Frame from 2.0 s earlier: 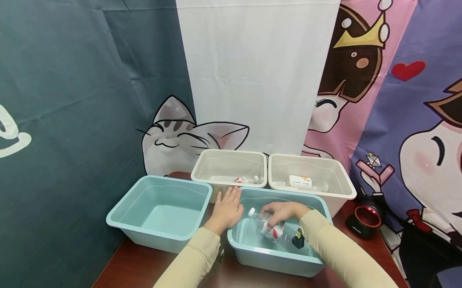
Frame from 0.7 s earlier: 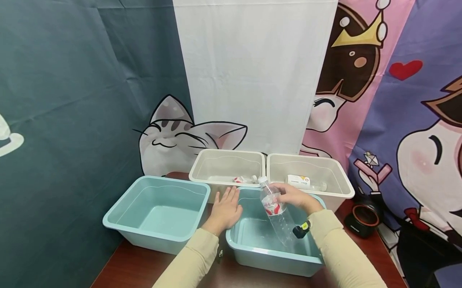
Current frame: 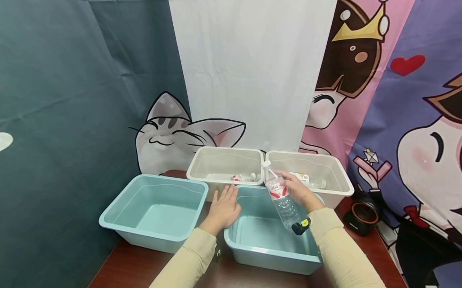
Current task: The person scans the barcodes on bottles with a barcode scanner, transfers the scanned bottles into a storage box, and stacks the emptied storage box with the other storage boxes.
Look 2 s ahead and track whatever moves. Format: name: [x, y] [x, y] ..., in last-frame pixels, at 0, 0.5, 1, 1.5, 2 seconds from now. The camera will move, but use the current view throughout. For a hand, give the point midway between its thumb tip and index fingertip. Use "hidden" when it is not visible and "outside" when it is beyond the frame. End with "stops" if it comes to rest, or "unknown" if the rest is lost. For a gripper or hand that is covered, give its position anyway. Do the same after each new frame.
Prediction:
clear plastic bottle with red and white label: [281, 198] [285, 196] [285, 197] [285, 190] [294, 184]
right hand: [275, 178] [278, 170] [275, 175] [281, 169] [292, 164]

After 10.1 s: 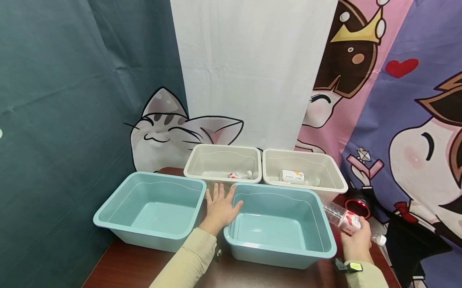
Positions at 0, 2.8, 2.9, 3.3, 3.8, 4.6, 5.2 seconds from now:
clear plastic bottle with red and white label: hidden [349, 181] [346, 179] [333, 173] [315, 167] [291, 163] [272, 161]

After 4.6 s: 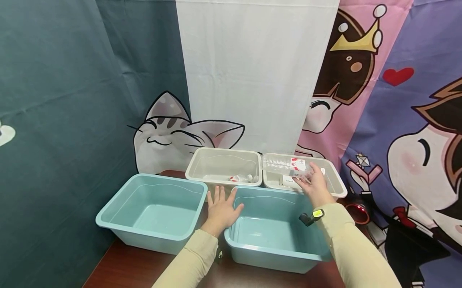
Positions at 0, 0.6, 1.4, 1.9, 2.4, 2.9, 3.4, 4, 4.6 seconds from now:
clear plastic bottle with red and white label: [292, 166] [273, 164] [254, 165] [243, 164] [236, 167] [230, 174] stops
right hand: [313, 168] [298, 165] [279, 164] [268, 162] [261, 161] [268, 162] [273, 163] [287, 161] [309, 154]

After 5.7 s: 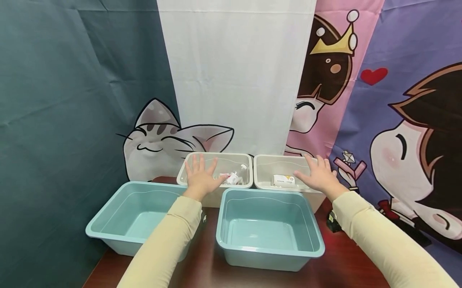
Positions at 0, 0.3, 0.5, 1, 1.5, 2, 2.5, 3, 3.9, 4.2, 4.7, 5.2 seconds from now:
light blue plastic storage box: [269, 227] [269, 227] [269, 227] [269, 227] [269, 227] [269, 227] [268, 226] [268, 227] [258, 216] [257, 213] [255, 208] [251, 203]
left hand: [221, 167] [222, 172] [223, 177] [224, 193] [225, 200] [225, 199] [220, 193] [221, 190] [211, 175] [213, 170] [212, 163] [208, 157]
right hand: [300, 163] [297, 169] [297, 175] [303, 193] [306, 201] [304, 205] [307, 201] [308, 199] [302, 191] [301, 188] [300, 182] [298, 176]

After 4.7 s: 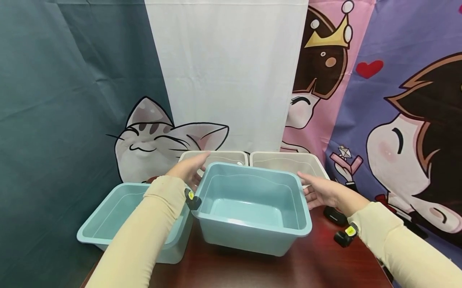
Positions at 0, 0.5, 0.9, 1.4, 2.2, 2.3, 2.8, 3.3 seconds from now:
light blue plastic storage box: [251, 207] [247, 203] [240, 198] [229, 192] [206, 184] [203, 184] [189, 186] [178, 185]
left hand: [206, 162] [201, 156] [195, 151] [183, 144] [161, 139] [157, 139] [143, 139] [132, 140]
right hand: [296, 180] [295, 173] [290, 168] [279, 163] [255, 154] [252, 154] [241, 152] [229, 152]

